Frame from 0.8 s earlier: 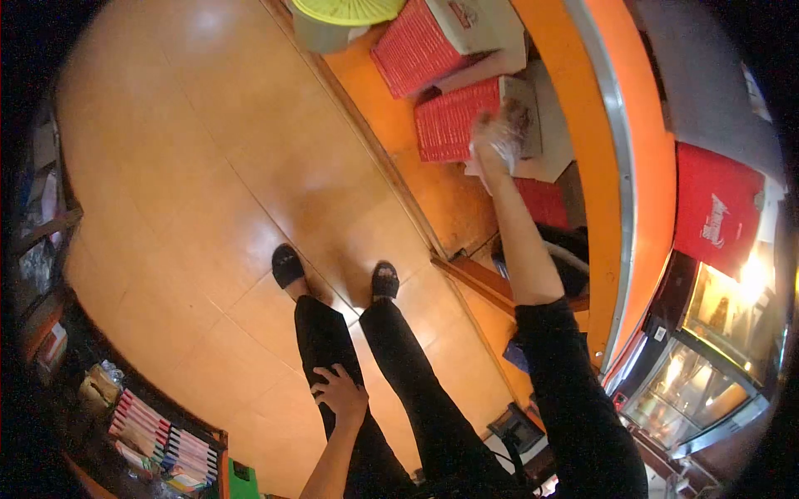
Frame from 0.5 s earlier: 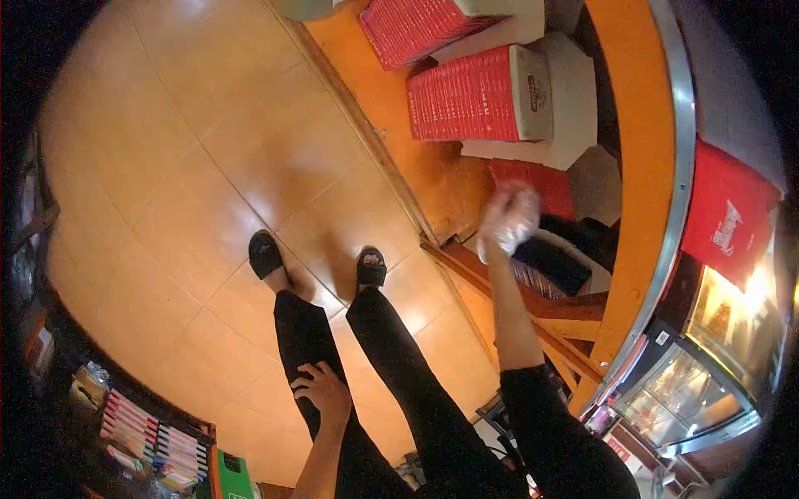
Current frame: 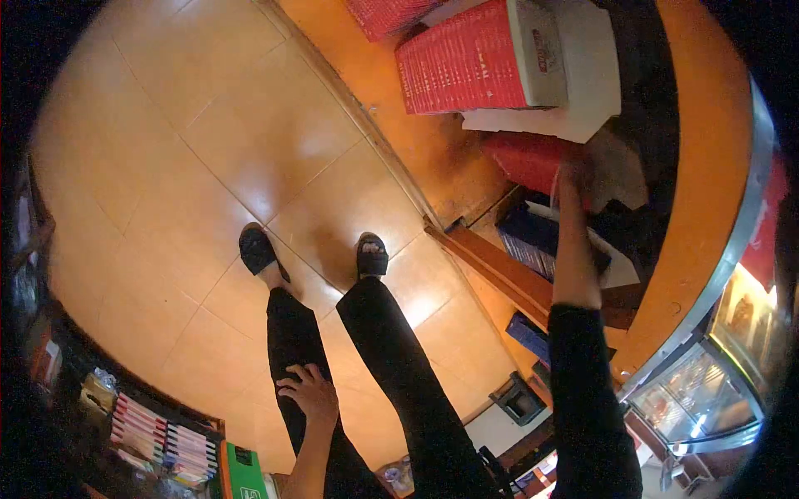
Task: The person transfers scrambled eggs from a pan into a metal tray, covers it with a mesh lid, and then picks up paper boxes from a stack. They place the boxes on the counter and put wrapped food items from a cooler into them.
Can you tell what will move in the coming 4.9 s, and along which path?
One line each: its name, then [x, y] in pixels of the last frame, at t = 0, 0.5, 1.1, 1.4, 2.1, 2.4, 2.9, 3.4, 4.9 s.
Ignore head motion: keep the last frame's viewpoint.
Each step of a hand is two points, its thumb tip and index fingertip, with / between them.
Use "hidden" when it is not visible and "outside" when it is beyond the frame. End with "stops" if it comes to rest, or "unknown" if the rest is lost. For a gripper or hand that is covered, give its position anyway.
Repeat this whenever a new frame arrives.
stack of red and white paper boxes: [553, 166] [524, 205] [523, 203] [513, 189] [509, 218] [509, 218] [509, 218] hidden hidden
red and white paper box: hidden hidden hidden [546, 221] [407, 456] hidden hidden hidden hidden
red and white paper box: hidden hidden hidden [547, 233] [440, 468] hidden hidden hidden hidden
left hand: [325, 382]/[303, 370] [373, 347]/[368, 335] [478, 218]/[464, 197] [485, 212]/[474, 197] outside/[357, 467] unknown
right hand: [560, 148]/[572, 150] [501, 230]/[506, 228] [490, 238]/[492, 225] [504, 241]/[505, 230] outside unknown

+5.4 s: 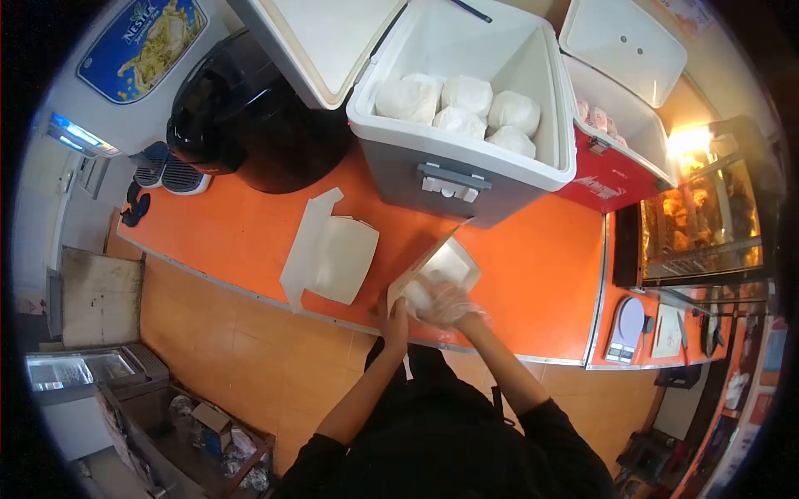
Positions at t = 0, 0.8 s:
red and white paper box: [438, 273] [405, 322]
round food item wrapped in white paper: [418, 294] [392, 326]
round food item wrapped in white paper: [407, 101] [397, 81]
left hand: [401, 298]/[384, 289] [361, 311]/[380, 300]
right hand: [418, 305]/[417, 275] [372, 103]/[391, 77]

